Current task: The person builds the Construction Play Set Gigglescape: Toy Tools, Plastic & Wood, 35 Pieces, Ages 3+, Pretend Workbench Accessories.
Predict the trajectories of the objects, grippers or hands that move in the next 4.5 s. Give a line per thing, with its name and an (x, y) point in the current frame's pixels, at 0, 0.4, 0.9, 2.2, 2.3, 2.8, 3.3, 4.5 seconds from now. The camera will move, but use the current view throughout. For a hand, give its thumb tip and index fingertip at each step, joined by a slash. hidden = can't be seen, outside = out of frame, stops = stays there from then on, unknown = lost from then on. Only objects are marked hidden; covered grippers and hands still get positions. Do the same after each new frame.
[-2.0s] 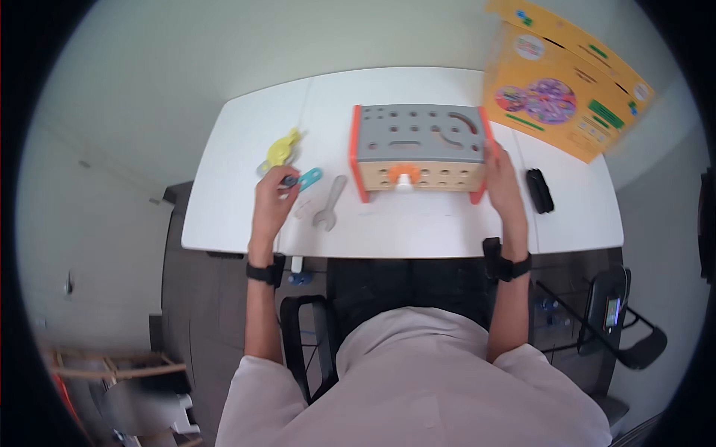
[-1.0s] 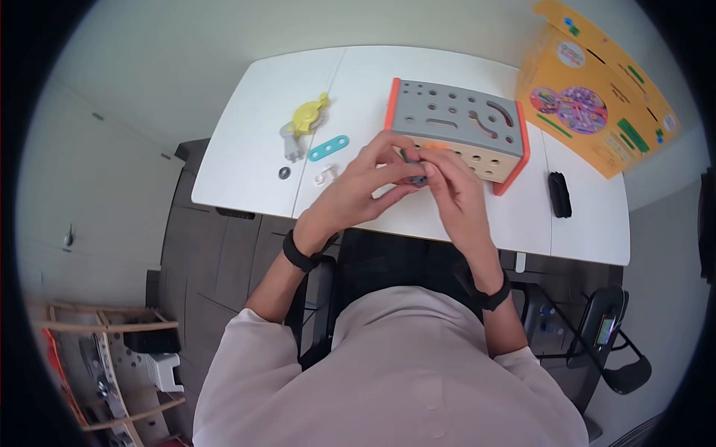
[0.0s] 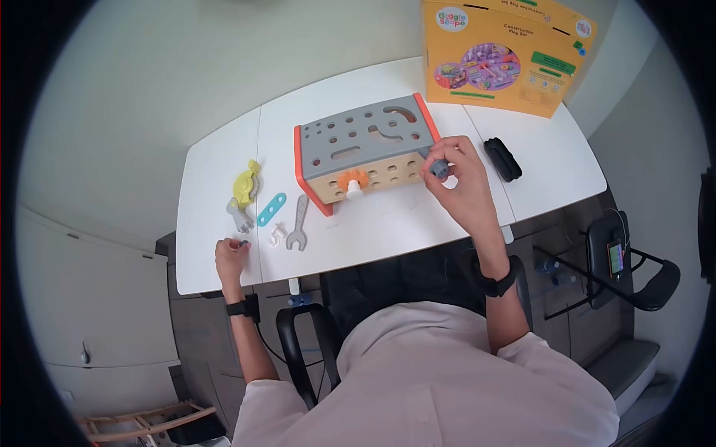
wooden toy workbench: (366, 149) (366, 149) (368, 149) (386, 153) (386, 153) (370, 148) (379, 136) (379, 136)
gray toy bolt: (435, 164) (454, 149) (449, 172) (455, 122) (454, 122) (399, 101) (398, 102) (396, 115)
gray toy nut: (243, 242) (212, 223) hidden hidden hidden hidden (370, 156) hidden
left hand: (248, 242)/(236, 242) (217, 222)/(215, 221) (320, 210)/(315, 188) (321, 148)/(312, 160) (322, 145)/(313, 157) (321, 144)/(313, 137) (387, 151)/(388, 151) (396, 141)/(396, 124)
right hand: (425, 170)/(426, 163) (448, 154)/(453, 152) (441, 172)/(440, 154) (439, 131)/(455, 136) (437, 129)/(456, 134) (403, 101)/(394, 90) (397, 102)/(390, 86) (399, 106)/(395, 107)

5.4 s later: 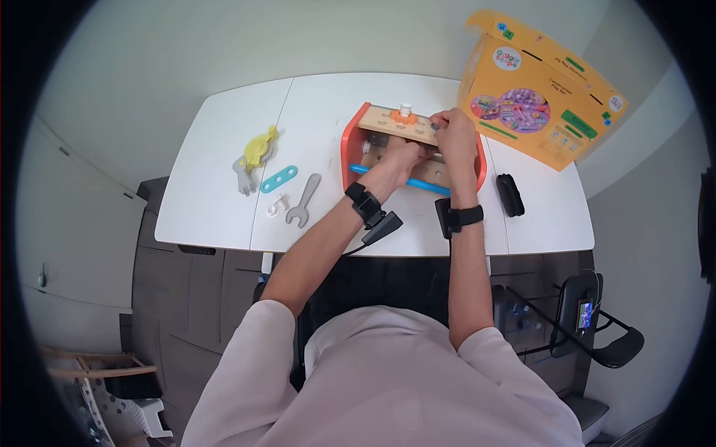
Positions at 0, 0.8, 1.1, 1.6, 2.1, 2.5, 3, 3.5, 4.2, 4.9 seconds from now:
wooden toy workbench: (411, 140) (411, 140) (411, 140) (411, 140) (411, 140) (411, 140) (411, 140) (410, 153) stops
gray toy bolt: (435, 125) (436, 126) (436, 126) (435, 126) (435, 126) (435, 126) (437, 125) (431, 187) stops
left hand: (429, 148)/(429, 128) (431, 145)/(428, 127) (432, 144)/(431, 129) (420, 148)/(420, 130) (422, 143)/(422, 128) (423, 142)/(425, 128) (428, 151)/(433, 142) (351, 125)/(344, 130) (340, 186)/(339, 138) (354, 198)/(351, 171)
right hand: (439, 117)/(437, 119) (437, 117)/(437, 117) (439, 117)/(436, 119) (440, 117)/(438, 119) (437, 116)/(437, 118) (437, 116)/(437, 117) (436, 119)/(432, 113) (472, 134)/(467, 147) (476, 155)/(478, 133) (478, 169)/(481, 148)

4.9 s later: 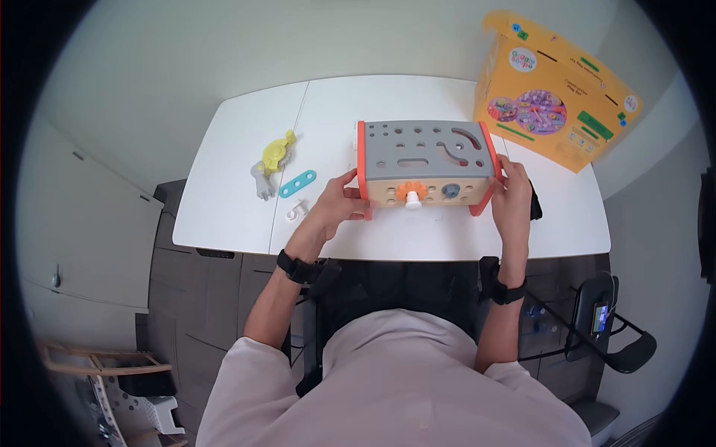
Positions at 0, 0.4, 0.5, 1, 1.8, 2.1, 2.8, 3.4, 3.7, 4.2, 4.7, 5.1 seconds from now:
white toy bolt: (292, 215) hidden hidden hidden (294, 163) (407, 131) (488, 163) (486, 160) (489, 165) (481, 160) stops
left hand: (372, 204)/(369, 176) (310, 197)/(307, 180) (300, 201)/(296, 186) (304, 205)/(298, 195) (303, 158)/(293, 153) (409, 128)/(409, 116) (486, 165)/(493, 153) (478, 152)/(493, 147) (492, 169)/(504, 163) (393, 133)/(401, 126) (294, 153)/(293, 144) (267, 178)/(249, 166)
right hand: (495, 174)/(498, 153) (495, 162)/(492, 155) (495, 161)/(492, 155) (496, 163)/(495, 162) (496, 165)/(493, 168) (498, 165)/(494, 168) (515, 160)/(504, 160) (520, 157)/(506, 156) (520, 160)/(506, 157) (480, 170)/(488, 146) (466, 173)/(479, 147) (469, 171)/(479, 145)

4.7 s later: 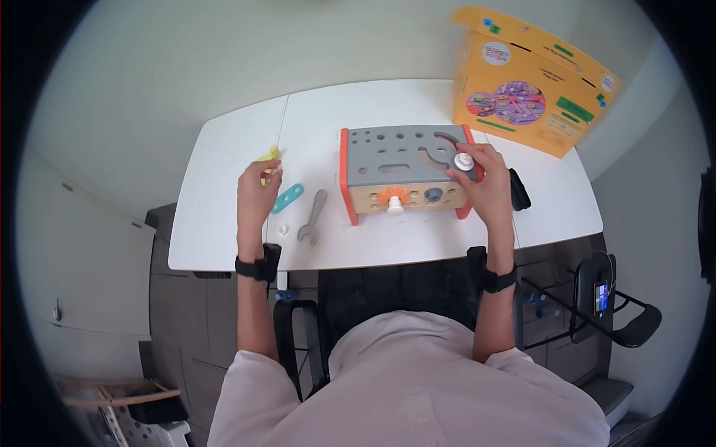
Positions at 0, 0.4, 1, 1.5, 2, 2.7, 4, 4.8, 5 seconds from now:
yellow-green toy saw: (268, 160) (255, 176) (281, 112) (353, 123) (351, 118) stops
left hand: (278, 169)/(276, 161) (255, 196)/(236, 186) (318, 125)/(316, 117) (356, 137)/(353, 118) (350, 131)/(348, 115) (352, 128)/(355, 115) (310, 152)/(304, 135) (291, 191)/(278, 180) (281, 196)/(277, 179)
right hand: (449, 173)/(459, 145) (452, 170)/(459, 144) (452, 171)/(459, 144) (452, 171)/(460, 142) (449, 160)/(461, 133) (453, 165)/(470, 124) (450, 162)/(466, 129) (451, 162)/(462, 137) (448, 163)/(461, 139)

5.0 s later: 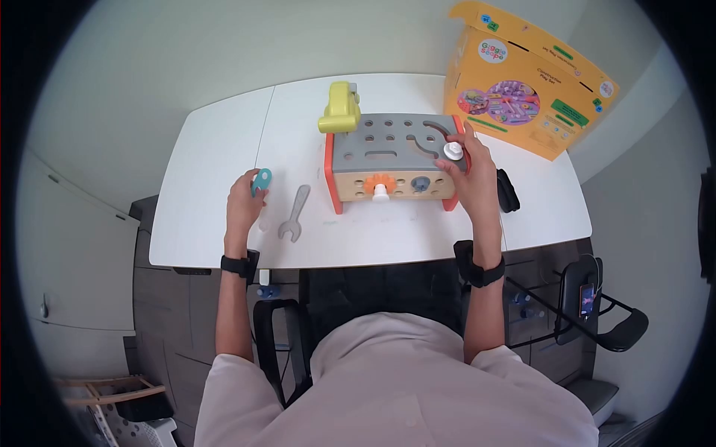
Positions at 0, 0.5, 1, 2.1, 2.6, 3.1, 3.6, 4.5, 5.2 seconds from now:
white toy nut: (264, 226) (264, 226) (264, 226) (264, 226) (264, 226) (264, 226) hidden hidden (381, 232)
teal three-hole strip: (261, 182) (272, 178) (331, 159) (369, 155) (361, 149) (355, 132) stops
gray toy wrench: (295, 213) (295, 213) (295, 213) (295, 213) (295, 213) (295, 213) (295, 220) (346, 232) (388, 199)
left hand: (264, 190)/(260, 172) (279, 171)/(272, 149) (337, 164)/(321, 131) (365, 170)/(356, 155) (344, 179)/(353, 152) (269, 177)/(278, 164) (287, 230)/(274, 223) (341, 247)/(343, 235) (364, 267)/(383, 245)
right hand: (438, 160)/(452, 136) (440, 162)/(456, 128) (439, 159)/(455, 135) (442, 160)/(462, 122) (440, 160)/(458, 122) (436, 151)/(453, 115) (429, 141)/(446, 105) (367, 252)/(351, 236) (398, 228)/(392, 206)

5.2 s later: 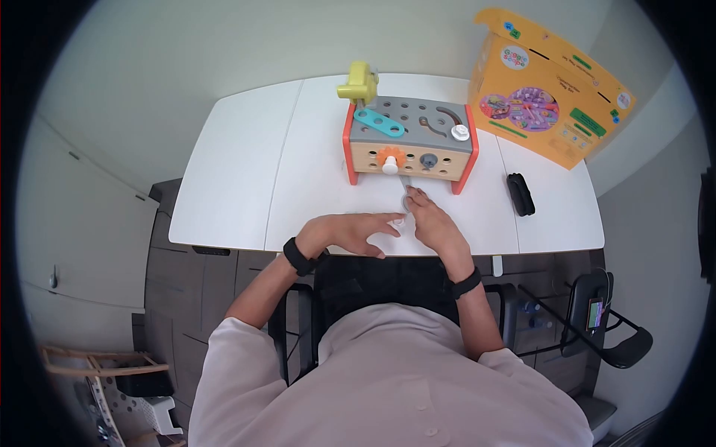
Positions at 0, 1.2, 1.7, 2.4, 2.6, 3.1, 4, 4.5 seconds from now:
white toy nut: (398, 222) (419, 207) (383, 218) (391, 207) (390, 197) (390, 191) (392, 179) (391, 179)
gray toy wrench: (407, 191) (411, 198) (411, 198) (409, 190) (410, 196) (418, 182) stops
left hand: (379, 254)/(399, 235) (391, 251)/(410, 235) (376, 219)/(379, 213) (382, 264)/(393, 221) (384, 257)/(390, 213) unknown
right hand: (415, 222)/(411, 199) (424, 212)/(425, 206) (387, 222)/(385, 212) (413, 220)/(411, 210) (421, 230)/(419, 221) (413, 197)/(413, 186) (415, 206)/(415, 194) (515, 198)/(539, 182)

